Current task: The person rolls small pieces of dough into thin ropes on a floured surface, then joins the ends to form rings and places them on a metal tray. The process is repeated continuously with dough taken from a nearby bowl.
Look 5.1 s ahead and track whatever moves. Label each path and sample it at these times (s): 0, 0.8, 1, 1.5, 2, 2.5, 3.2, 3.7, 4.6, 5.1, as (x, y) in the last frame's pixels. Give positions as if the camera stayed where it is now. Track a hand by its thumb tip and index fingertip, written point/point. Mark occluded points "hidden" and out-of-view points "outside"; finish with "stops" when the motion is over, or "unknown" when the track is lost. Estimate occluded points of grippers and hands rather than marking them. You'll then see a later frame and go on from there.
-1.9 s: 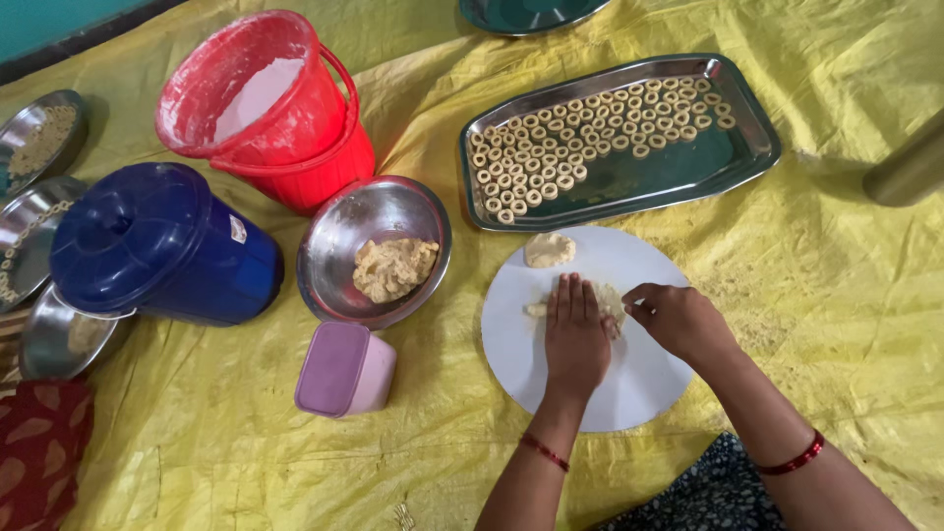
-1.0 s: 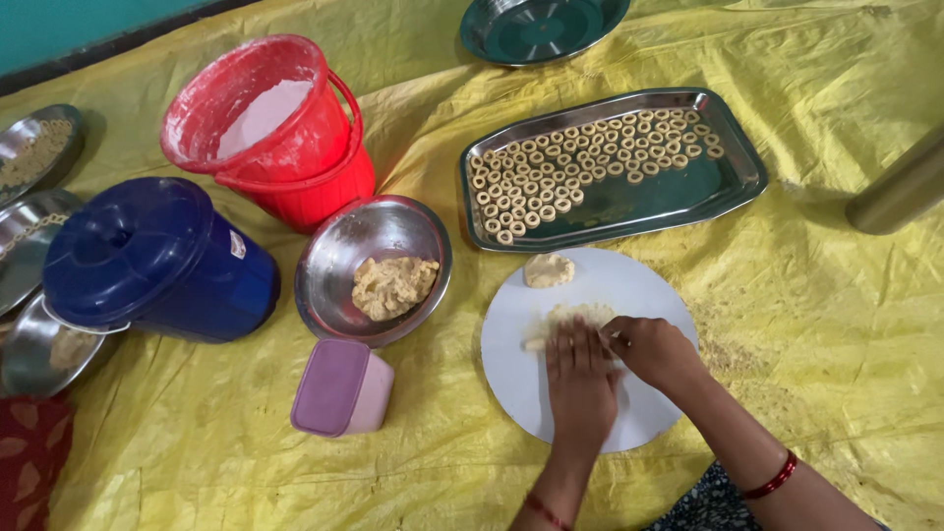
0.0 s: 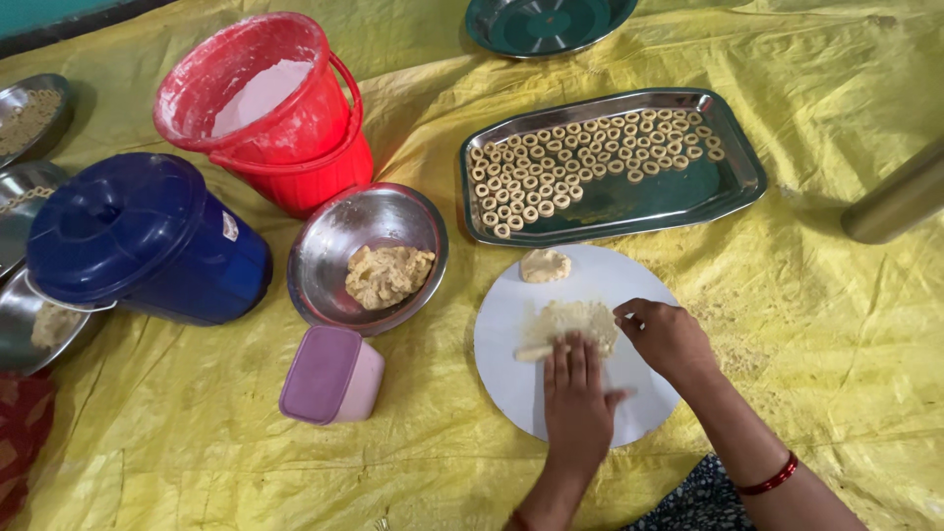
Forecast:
thick dough rope: (543, 351) (540, 332) (542, 327) (542, 317) (538, 355) (540, 358) (533, 336) (535, 327) (534, 316) (534, 316)
left hand: (628, 390)/(586, 342) (629, 354)/(595, 308) (627, 362)/(597, 317) (626, 343)/(595, 300) (639, 365)/(593, 318) (634, 364)/(598, 316) (629, 348)/(600, 296) (635, 352)/(609, 301) (651, 424)/(613, 362) (646, 382)/(607, 328)

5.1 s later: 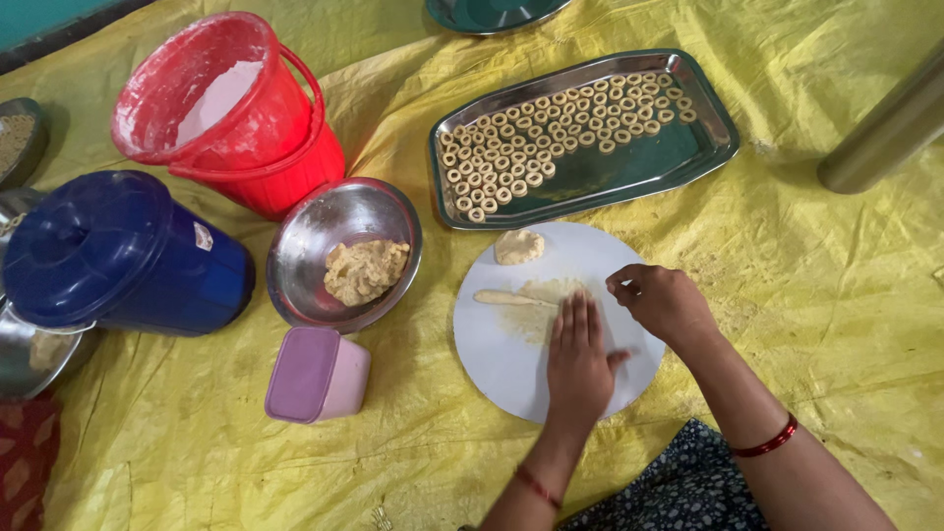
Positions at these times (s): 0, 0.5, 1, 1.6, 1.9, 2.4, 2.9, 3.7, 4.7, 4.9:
small dough piece (strand / ring): hidden hidden hidden (589, 322) (589, 325) (589, 331) (588, 337) (575, 337) (586, 328) (584, 339)
left hand: (632, 351)/(588, 301) (638, 367)/(588, 313) (635, 353)/(600, 295) (638, 386)/(602, 326) (643, 372)/(597, 314) (639, 368)/(601, 311) (645, 411)/(599, 347) (543, 378)/(542, 359) (608, 363)/(575, 323) (612, 392)/(583, 345)
right hand: (613, 288)/(614, 283) (609, 289)/(610, 286) (612, 293)/(610, 287) (608, 291)/(609, 288) (606, 289)/(608, 284) (605, 290)/(606, 287) (607, 290)/(605, 285) (597, 346)/(598, 326) (620, 286)/(611, 275) (613, 287)/(607, 277)

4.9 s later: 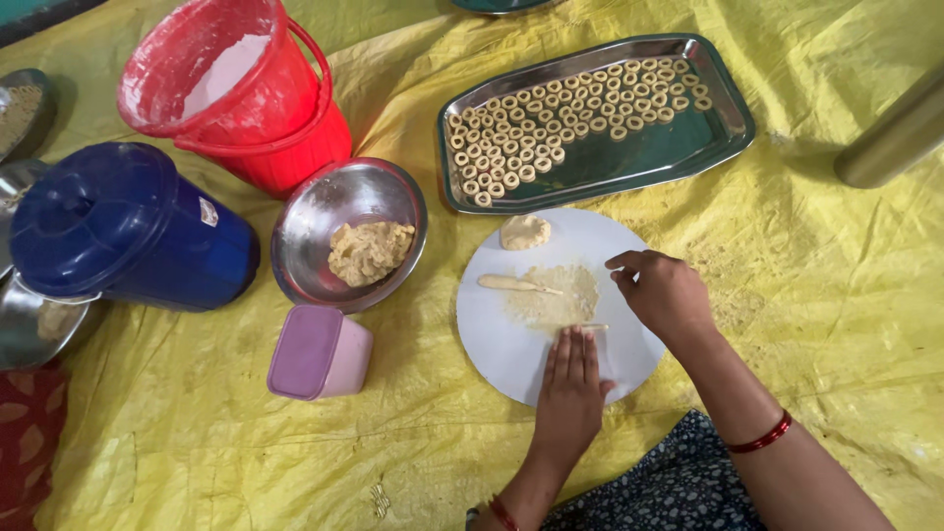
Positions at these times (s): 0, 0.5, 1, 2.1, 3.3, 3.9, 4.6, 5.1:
small dough piece (strand / ring): (587, 327) (581, 329) (591, 324) (585, 327) (576, 325) (569, 328) (564, 321) (558, 292)
tiny white stick: (617, 270) (615, 274) (615, 276) hidden (578, 295) (578, 294) (571, 300) (588, 272)
left hand: (614, 381)/(586, 333) (616, 388)/(585, 336) (621, 379)/(594, 329) (570, 326)/(571, 320) (565, 317)/(569, 314) (559, 325)/(560, 307) (558, 318)/(551, 299) (544, 289)/(545, 279)
right hand: (617, 276)/(612, 266) (612, 279)/(608, 271) (609, 281)/(607, 274) (603, 325)/(600, 315) (585, 318)/(573, 292) (586, 309)/(577, 286) (579, 309)/(574, 293) (593, 280)/(585, 268)

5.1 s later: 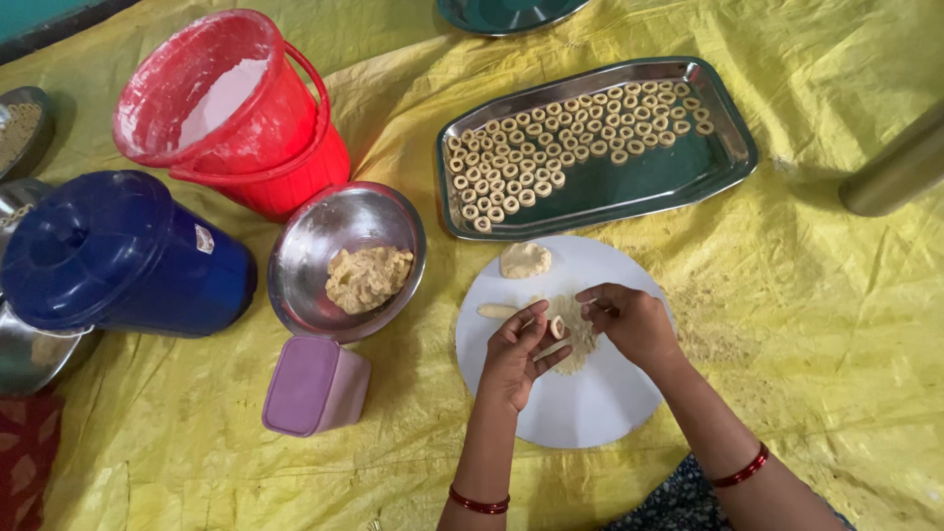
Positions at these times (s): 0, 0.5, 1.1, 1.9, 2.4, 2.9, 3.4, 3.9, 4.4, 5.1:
thick dough rope: (499, 311) (499, 311) (499, 311) (499, 311) (499, 311) (499, 311) (499, 311) (499, 311) (533, 312) (507, 336)
small dough piece (strand / ring): (558, 327) (539, 272) (556, 168) (570, 157) (571, 162) stops
tiny white stick: (588, 302) (598, 300) hidden hidden hidden hidden hidden hidden (612, 287) (612, 290)
left hand: (543, 320)/(545, 308) (540, 277)/(533, 257) (552, 169)/(555, 153) (564, 171)/(571, 154) (570, 169)/(562, 159) (566, 165)/(564, 155) (558, 167)/(557, 155) (482, 282)/(489, 261) (531, 322)/(532, 314) (595, 370)/(546, 314)
right hand: (594, 311)/(586, 298) (595, 307)/(590, 297) (591, 311)/(585, 301) (589, 299)/(582, 292) (586, 295)/(581, 293) (581, 295)/(579, 293) (582, 305)/(582, 294) (596, 300)/(586, 296) stops

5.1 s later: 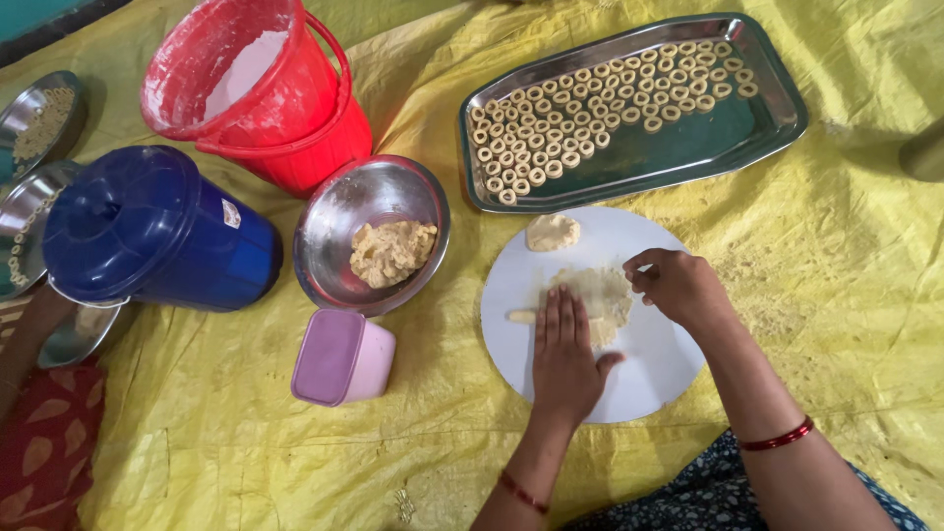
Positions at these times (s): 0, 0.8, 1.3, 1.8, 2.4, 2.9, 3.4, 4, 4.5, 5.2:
thick dough rope: (531, 317) (536, 301) (534, 316) (538, 320) (557, 304) (556, 296) (541, 284) stops
left hand: (625, 353)/(572, 295) (629, 321)/(580, 267) (624, 349)/(586, 291) (641, 370)/(591, 309) (535, 312)/(549, 284) (526, 299)/(538, 265) (633, 352)/(604, 294) (640, 345)/(609, 285) (639, 352)/(603, 290) (657, 379)/(624, 311)

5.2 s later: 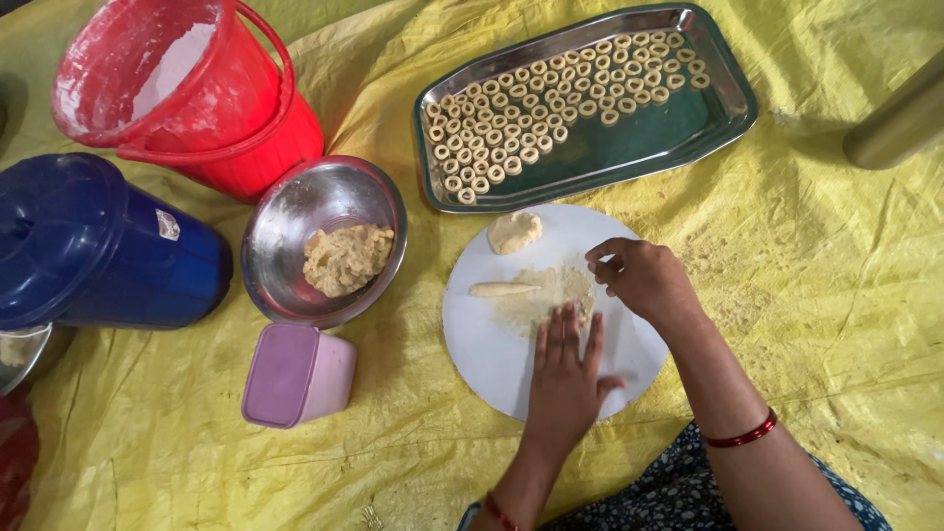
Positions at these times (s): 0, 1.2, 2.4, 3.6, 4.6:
thin dough strand: (580, 320) (564, 320) (581, 314) (564, 333) (576, 338)
left hand: (628, 380)/(594, 312) (568, 353)/(529, 306) (562, 352)/(570, 303) (548, 380)/(557, 327) (562, 346)/(568, 338)
right hand: (594, 267)/(594, 261) (585, 303)/(584, 292) (591, 264)/(590, 258) (589, 270)/(587, 263) (589, 335)/(587, 329)

